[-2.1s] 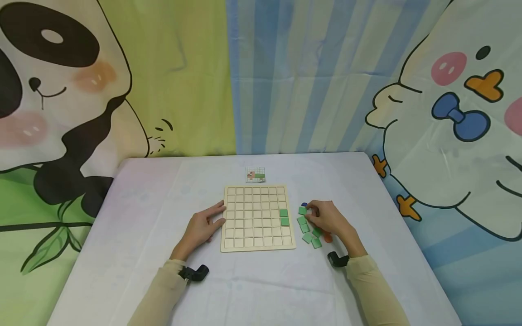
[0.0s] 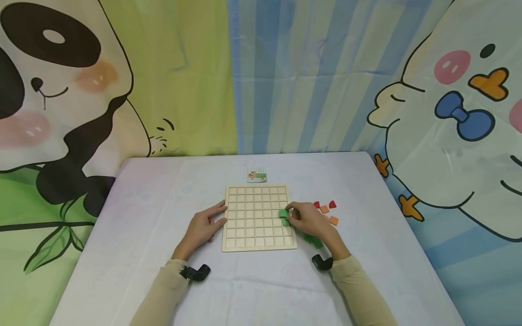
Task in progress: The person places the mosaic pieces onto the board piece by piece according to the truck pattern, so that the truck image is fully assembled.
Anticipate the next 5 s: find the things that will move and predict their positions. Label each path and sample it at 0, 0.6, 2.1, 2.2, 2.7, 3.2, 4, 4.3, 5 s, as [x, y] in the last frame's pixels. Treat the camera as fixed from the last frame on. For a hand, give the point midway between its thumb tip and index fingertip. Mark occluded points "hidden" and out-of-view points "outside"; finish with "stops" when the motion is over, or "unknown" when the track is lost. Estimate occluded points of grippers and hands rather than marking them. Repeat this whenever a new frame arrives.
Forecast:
right hand: [283, 216] [278, 216] [283, 216] [286, 216] [298, 221] [304, 222] stops

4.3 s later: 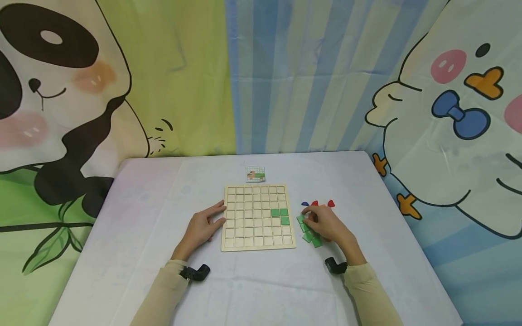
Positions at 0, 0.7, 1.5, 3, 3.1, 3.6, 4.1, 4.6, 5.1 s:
green square mosaic tile: [301, 219] [300, 218] [300, 216] [283, 220] [281, 221] [277, 221] stops
right hand: [301, 220] [302, 220] [300, 219] [283, 224] [281, 224] [278, 224] stops

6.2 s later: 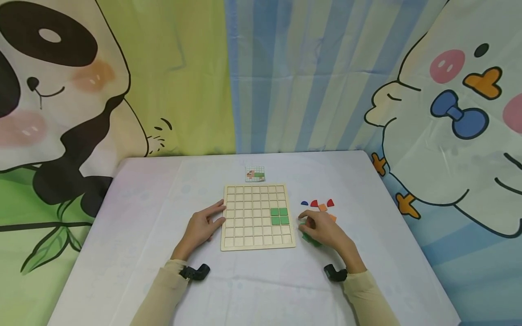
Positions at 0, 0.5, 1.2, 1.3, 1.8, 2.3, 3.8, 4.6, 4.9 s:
green square mosaic tile: hidden [304, 227] [305, 226] [305, 226] [303, 226] [298, 223] [274, 214] [268, 213] [267, 213]
right hand: [297, 226] [306, 230] [307, 231] [307, 230] [305, 230] [300, 227] [274, 218] [267, 215] [266, 214]

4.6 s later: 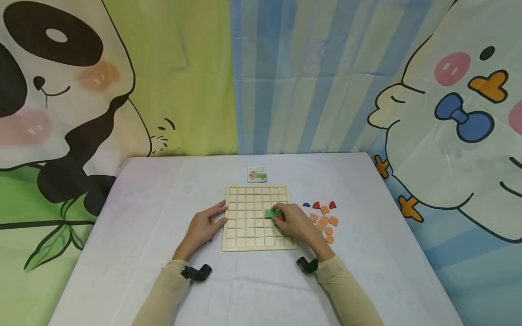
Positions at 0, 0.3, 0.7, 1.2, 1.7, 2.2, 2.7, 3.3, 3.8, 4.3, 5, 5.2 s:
right hand: [269, 216] [268, 215] [268, 215] [267, 216] [267, 215] [272, 216] [293, 221] [306, 238] [309, 245] stops

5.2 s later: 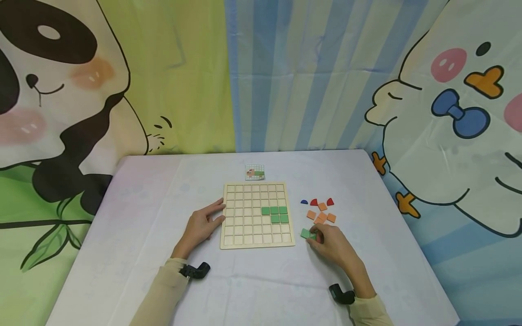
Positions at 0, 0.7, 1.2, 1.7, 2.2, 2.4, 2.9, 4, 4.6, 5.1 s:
green square mosaic tile: [306, 234] [299, 228] [286, 224] [277, 220] [269, 219] stops
right hand: [308, 240] [300, 233] [288, 228] [278, 224] [270, 223] [268, 223] [266, 222] [267, 223] [286, 224] [306, 228]

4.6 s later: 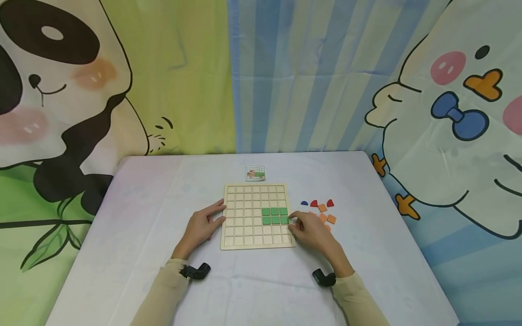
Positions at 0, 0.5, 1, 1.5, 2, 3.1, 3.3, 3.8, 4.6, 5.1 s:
green square mosaic tile: [317, 229] [317, 229] [317, 229] [316, 230] [316, 231] [316, 230] [313, 228] [300, 225] [279, 221] [268, 220]
right hand: [287, 225] [306, 229] [315, 233] [320, 236] [318, 236] [318, 236] [315, 233] [301, 230] [281, 226] [269, 225]

